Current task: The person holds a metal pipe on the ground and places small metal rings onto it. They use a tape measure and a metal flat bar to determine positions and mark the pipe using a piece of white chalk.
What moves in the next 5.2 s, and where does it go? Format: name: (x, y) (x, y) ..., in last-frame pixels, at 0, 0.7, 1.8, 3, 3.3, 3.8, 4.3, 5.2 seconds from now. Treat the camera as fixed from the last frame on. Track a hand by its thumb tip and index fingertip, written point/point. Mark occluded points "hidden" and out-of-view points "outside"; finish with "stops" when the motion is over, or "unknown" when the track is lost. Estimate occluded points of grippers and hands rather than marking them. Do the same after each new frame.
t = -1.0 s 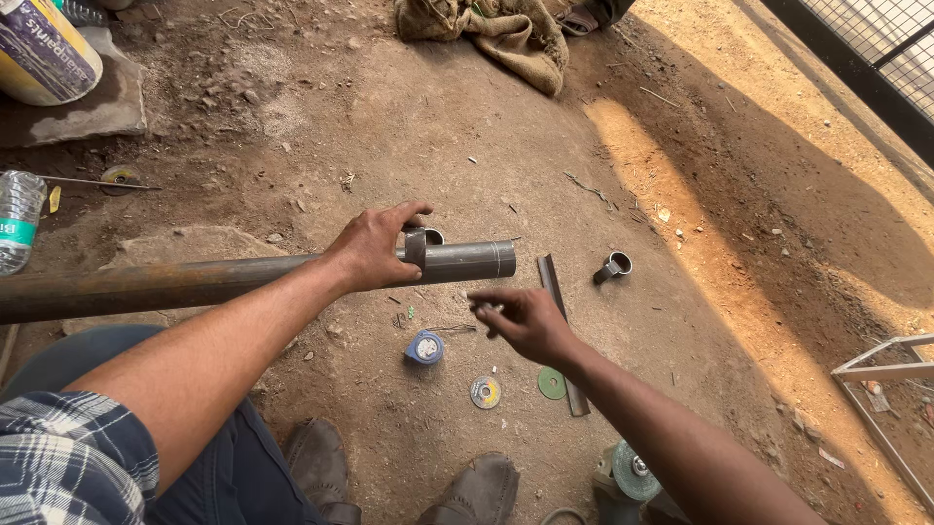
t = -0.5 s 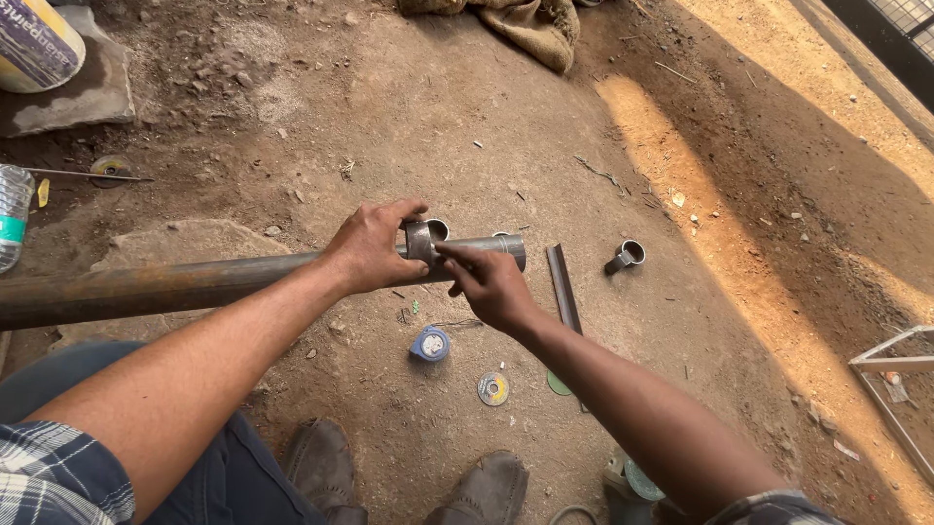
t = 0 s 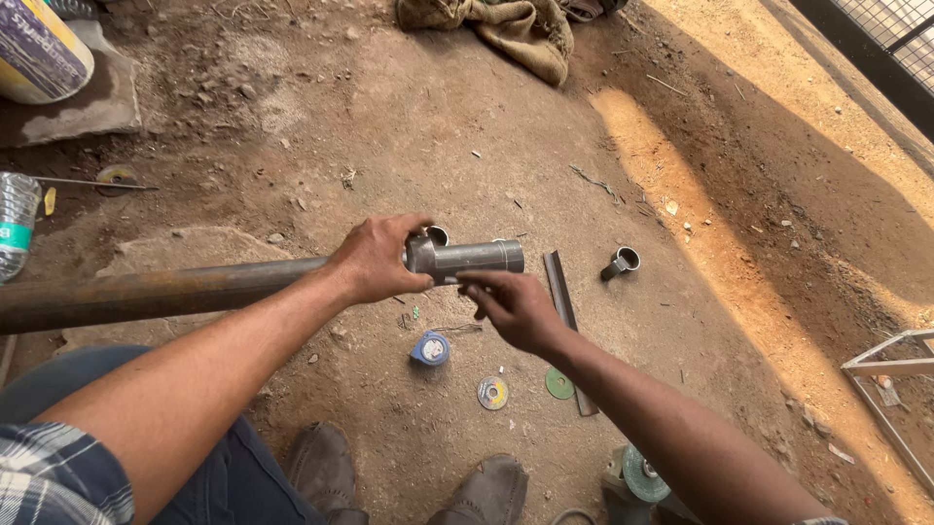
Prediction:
small metal ring: (422, 255) (371, 385) (551, 361) stops
white chalk stick: (454, 280) (570, 412) (471, 392) stops
left hand: (422, 281)/(426, 217) (372, 403)/(400, 364) (397, 380)/(412, 341) (408, 306)/(403, 254) (425, 307)/(431, 246) (415, 304)/(449, 253) (415, 314)/(454, 274) (488, 312)/(507, 256)
right hand: (466, 290)/(454, 276) (539, 400)/(565, 400) (493, 353)/(510, 354) (640, 309)/(644, 297) (642, 354)/(637, 333) (587, 396)/(576, 374) (599, 400)/(591, 374) (579, 396)/(570, 372)

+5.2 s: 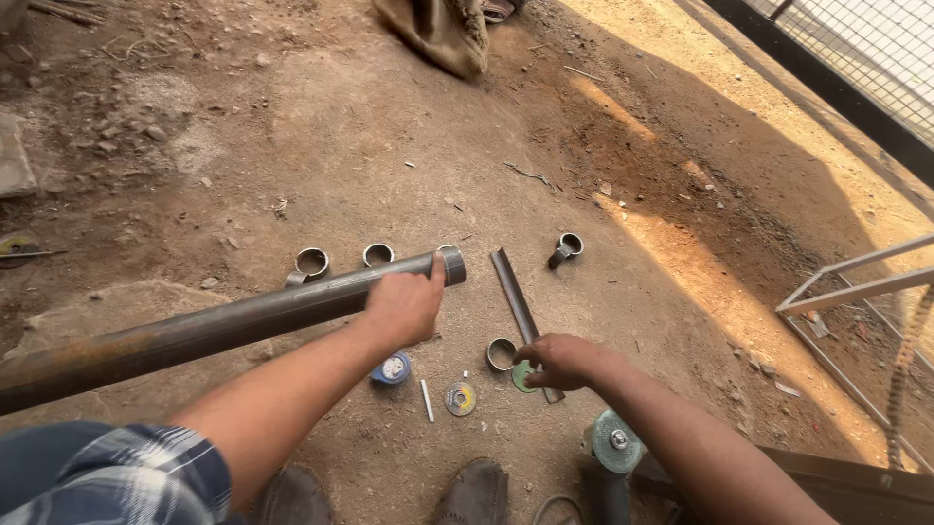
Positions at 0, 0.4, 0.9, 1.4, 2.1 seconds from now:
left hand: (419, 319)/(430, 259) (390, 431)/(396, 390) (307, 310)/(337, 275) (318, 332)/(333, 287) (341, 330)/(347, 284)

